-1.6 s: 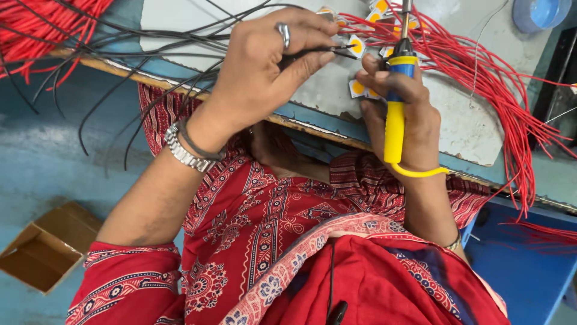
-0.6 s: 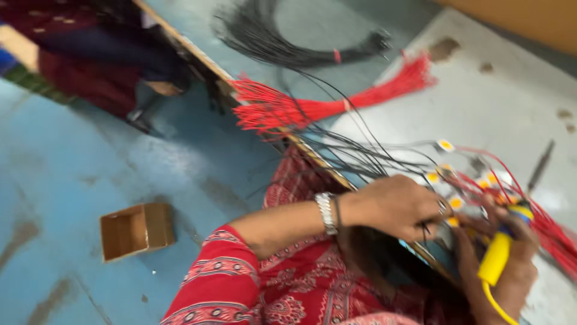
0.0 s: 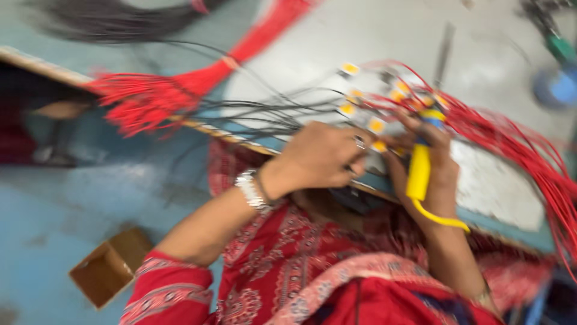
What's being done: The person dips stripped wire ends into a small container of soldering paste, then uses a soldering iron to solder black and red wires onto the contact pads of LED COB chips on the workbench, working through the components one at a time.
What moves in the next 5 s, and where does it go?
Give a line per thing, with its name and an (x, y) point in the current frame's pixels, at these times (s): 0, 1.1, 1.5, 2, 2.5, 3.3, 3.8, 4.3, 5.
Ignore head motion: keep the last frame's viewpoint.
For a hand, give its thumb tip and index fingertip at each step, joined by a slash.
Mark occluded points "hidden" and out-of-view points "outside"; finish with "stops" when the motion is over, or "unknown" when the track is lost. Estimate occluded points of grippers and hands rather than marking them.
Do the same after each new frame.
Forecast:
yellow and blue soldering iron: (428, 131) (492, 208) (491, 209) (488, 213) (497, 213) (496, 213) (512, 205) (435, 139) (439, 135)
bunch of black wires: (275, 132) (278, 136) (279, 134) (280, 135) (282, 135) (285, 135) (287, 137) (274, 137) (272, 137)
yellow and white LED chip: (380, 146) (384, 150) (384, 150) (384, 150) (384, 150) (384, 150) (384, 150) (393, 124) hidden
yellow and white LED chip: (401, 154) (401, 154) (401, 154) (401, 154) (401, 154) (401, 154) (401, 154) (401, 154) (385, 151)
left hand: (359, 163)/(368, 146) (359, 159)/(365, 150) (360, 160)/(366, 149) (359, 159)/(367, 149) (361, 158)/(371, 147) (364, 159)/(368, 150) (365, 162)/(369, 150) (369, 133)/(373, 120) (369, 136)/(364, 121)
right hand: (389, 151)/(417, 127) (481, 200)/(490, 202) (479, 202)/(488, 205) (465, 203)/(476, 197) (469, 205)/(479, 199) (459, 207)/(466, 194) (480, 202)/(498, 179) (402, 164)/(427, 142) (387, 154)/(435, 127)

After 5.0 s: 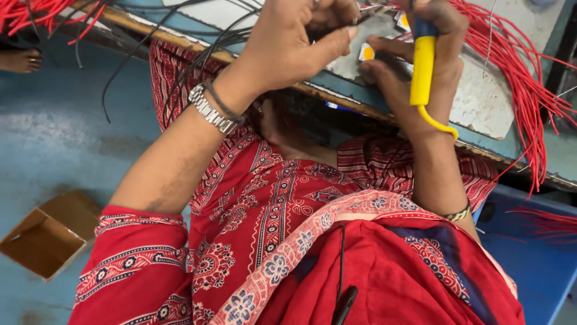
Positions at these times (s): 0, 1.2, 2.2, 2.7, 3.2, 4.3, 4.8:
yellow and blue soldering iron: (425, 32) (424, 31) (491, 65) (503, 98) (499, 101) (516, 102) (497, 96)
bunch of black wires: (234, 36) (249, 36) (250, 33) (253, 34) stops
left hand: (352, 31)/(346, 12) (349, 67)/(344, 62) (340, 64)/(351, 56) (341, 64)/(353, 53) (343, 64)/(346, 57) (344, 66)/(343, 61) (346, 72)/(344, 66)
right hand: (365, 64)/(424, 18) (369, 65)/(420, 19) (474, 81)/(491, 75) (527, 112)/(502, 117) (511, 102)/(490, 106) (519, 105)/(502, 103) (499, 100)/(487, 94)

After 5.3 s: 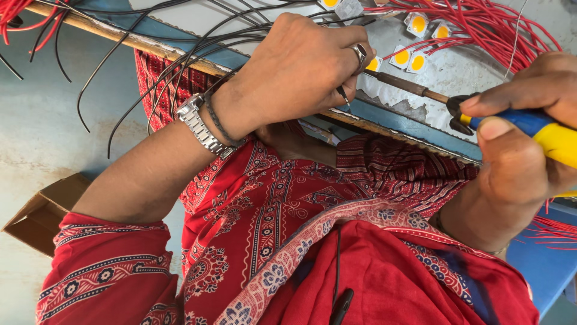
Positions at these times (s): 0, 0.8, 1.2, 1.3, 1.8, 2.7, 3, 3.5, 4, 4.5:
yellow and blue soldering iron: (500, 119) (508, 121) (496, 118) (494, 119) (527, 122) outside outside outside outside outside
left hand: (345, 79)/(337, 75) (346, 75)/(341, 66) (347, 76)/(344, 67) (347, 75)/(347, 64) (345, 74)/(344, 63) (336, 73)/(330, 74) (337, 73)/(328, 75) (343, 70)/(332, 71) stops
right hand: (493, 126)/(483, 112) (498, 130)/(491, 111) (477, 125)/(471, 109) (472, 128)/(467, 110) (504, 121)/(496, 101) outside outside outside outside outside

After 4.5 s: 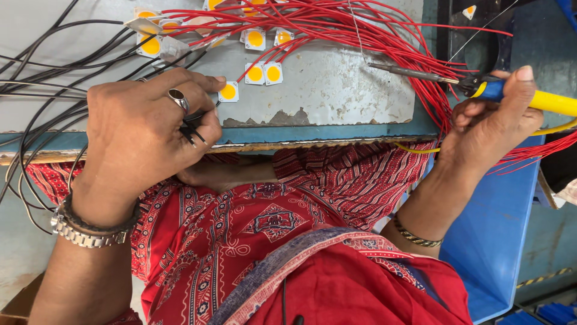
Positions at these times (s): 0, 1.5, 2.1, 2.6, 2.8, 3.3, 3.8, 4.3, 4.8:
yellow and blue soldering iron: (500, 91) (519, 89) (464, 48) (388, 107) (374, 102) (374, 96) (377, 97) (381, 94) (371, 92)
bunch of black wires: (74, 111) (75, 112) (86, 100) (92, 103) (94, 102) (98, 101) (99, 103) (103, 103) (105, 104)
left hand: (212, 105)/(199, 112) (210, 102)/(214, 94) (214, 101)/(220, 90) (219, 103)/(224, 90) (219, 105)/(226, 91) (222, 107)/(227, 92) (223, 106)/(225, 92) (222, 106)/(222, 96) (224, 109)/(219, 100)
right hand: (534, 74)/(496, 85) (548, 93)/(517, 87) (489, 70)/(459, 56) (381, 107)/(392, 89) (358, 106)/(375, 90) (360, 99)/(379, 85) (358, 101)/(379, 88) (365, 98)/(384, 77) (355, 99)/(375, 82)

